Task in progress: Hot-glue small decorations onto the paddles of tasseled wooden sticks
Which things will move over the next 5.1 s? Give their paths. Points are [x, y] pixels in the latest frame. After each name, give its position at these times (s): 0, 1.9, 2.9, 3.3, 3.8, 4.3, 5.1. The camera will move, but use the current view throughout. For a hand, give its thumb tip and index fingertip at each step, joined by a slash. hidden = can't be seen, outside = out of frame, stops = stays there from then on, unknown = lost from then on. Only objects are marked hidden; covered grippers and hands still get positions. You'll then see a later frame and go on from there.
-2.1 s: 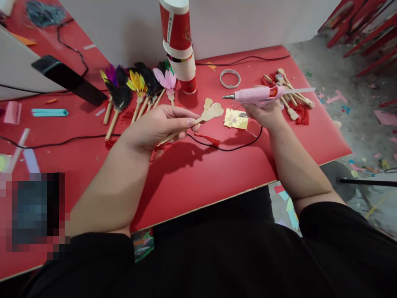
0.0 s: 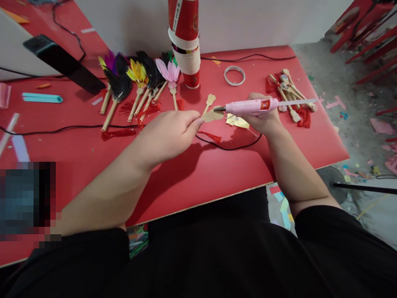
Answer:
pink hot glue gun: [251, 107] [231, 120] [257, 106] [245, 113] [246, 108] [251, 109] [245, 114]
wooden paddle stick with red tassel: [200, 121] [193, 114] [196, 99] [195, 100] [198, 101] [196, 99] [196, 98]
left hand: [204, 123]/[191, 134] [192, 116]/[187, 126] [190, 106]/[198, 102] [190, 107]/[198, 109] [191, 107]/[199, 110] [191, 105]/[199, 103] [189, 105]/[197, 104]
right hand: [230, 116]/[248, 113] [229, 117]/[228, 118] [238, 104]/[243, 113] [233, 109]/[236, 119] [236, 109]/[239, 116] [235, 109]/[239, 116] [230, 109]/[235, 119]

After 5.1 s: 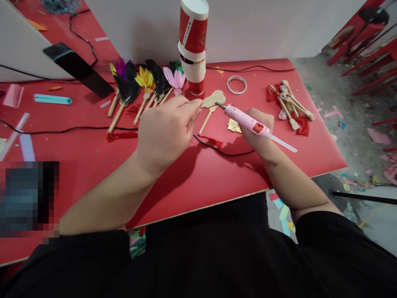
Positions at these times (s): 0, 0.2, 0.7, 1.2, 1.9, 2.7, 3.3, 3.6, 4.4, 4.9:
pink hot glue gun: [246, 121] [242, 121] [242, 120] [244, 118] [244, 116] [247, 119] [251, 116] [250, 116] [262, 114] [253, 118]
wooden paddle stick with red tassel: [200, 105] [199, 105] [198, 105] [198, 105] [200, 107] [202, 108] [203, 110] [203, 111] [200, 112] [204, 119]
left hand: [195, 111]/[201, 110] [195, 111]/[201, 113] [194, 110]/[199, 117] [195, 110]/[199, 117] [196, 112]/[201, 116] [198, 112]/[203, 116] [198, 113]/[205, 114] [199, 113]/[205, 111] [192, 114]/[201, 112] [200, 120]/[202, 122]
right hand: [232, 115]/[236, 126] [235, 116]/[231, 122] [237, 118]/[236, 123] [234, 112]/[244, 125] [241, 116]/[241, 122] [234, 117]/[235, 124] [235, 115]/[243, 123] [236, 115]/[242, 123] [242, 117]/[247, 123] [235, 123]/[240, 126]

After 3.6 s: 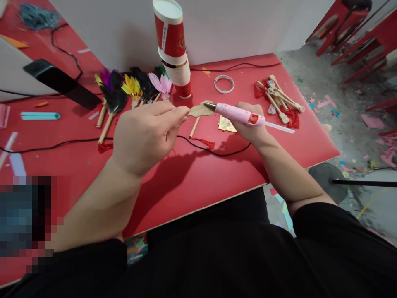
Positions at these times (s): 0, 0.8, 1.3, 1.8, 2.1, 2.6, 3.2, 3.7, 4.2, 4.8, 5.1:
pink hot glue gun: [239, 114] [248, 110] [240, 116] [236, 116] [250, 112] [240, 114] [241, 115] [247, 110] [232, 109] [234, 110] [219, 135]
wooden paddle stick with red tassel: [188, 113] [184, 114] [189, 122] [189, 121] [188, 121] [188, 121] [191, 122] [174, 109] [183, 120] [187, 120] [164, 101]
left hand: [183, 117]/[191, 113] [176, 118]/[187, 114] [185, 123]/[189, 124] [185, 124]/[191, 120] [182, 123]/[188, 120] [182, 121]/[188, 119] [186, 123]/[190, 122] [169, 115]/[173, 111] [178, 120]/[180, 120] [182, 122]/[186, 119] [161, 102]/[167, 102]
right hand: [224, 114]/[232, 122] [228, 116]/[236, 121] [222, 122]/[230, 125] [219, 120]/[233, 125] [231, 119]/[233, 120] [219, 122]/[224, 121] [220, 126]/[222, 123] [228, 122]/[223, 119] [217, 125]/[219, 123] [218, 125]/[217, 119] [215, 145]/[214, 138]

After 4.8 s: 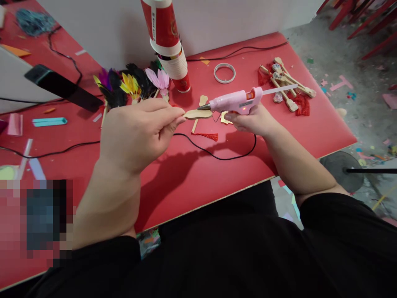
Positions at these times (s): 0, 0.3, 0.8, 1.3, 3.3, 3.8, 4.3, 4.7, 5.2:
pink hot glue gun: [236, 101] [222, 129] [272, 69] [254, 75] [249, 67] [251, 66] [256, 70] [255, 73] [264, 72]
wooden paddle stick with red tassel: [184, 115] [157, 96] [183, 101] [198, 111] [208, 90] stops
left hand: [180, 117]/[185, 114] [155, 98]/[164, 97] [182, 109]/[189, 103] [198, 116]/[196, 107] unknown
right hand: [220, 119]/[218, 112] [218, 139]/[217, 133] [252, 85]/[248, 97] [235, 83]/[242, 94] [248, 59]/[230, 83] [257, 50]/[236, 84] [246, 59]/[240, 87] [245, 72]/[238, 90] [228, 101]/[236, 84]

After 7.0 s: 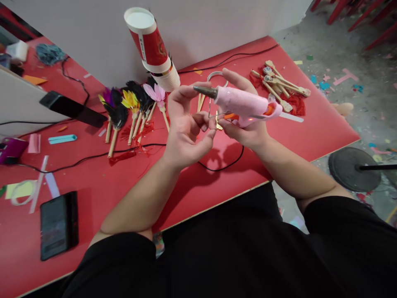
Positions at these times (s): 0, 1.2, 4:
pink hot glue gun: [243, 104] [244, 113] [244, 83]
left hand: [223, 132]/[193, 94] [218, 135]/[195, 93] [215, 102]/[213, 108]
right hand: [214, 122]/[221, 72] [214, 124]/[215, 76] [235, 79]/[232, 96]

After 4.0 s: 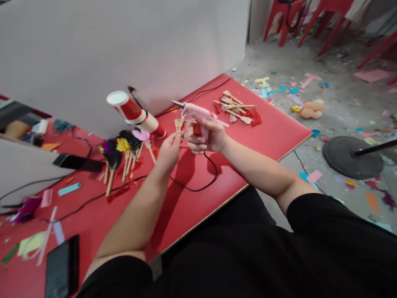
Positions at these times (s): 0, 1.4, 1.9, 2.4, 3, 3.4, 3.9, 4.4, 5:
pink hot glue gun: [198, 115] [157, 149] [158, 151] [169, 154] [171, 155] [168, 156] [172, 156] stops
left hand: [183, 132]/[184, 136] [149, 168]/[153, 169] [141, 166]/[154, 172] [140, 166]/[154, 174] [140, 166]/[152, 176] [139, 166]/[150, 177] stops
right hand: [193, 113]/[191, 126] [151, 155]/[162, 163] [149, 161]/[162, 166] [159, 167]/[170, 165] [163, 166]/[171, 164] [158, 167]/[172, 164] [161, 165]/[173, 164] [161, 165]/[176, 165] [164, 164]/[177, 165]

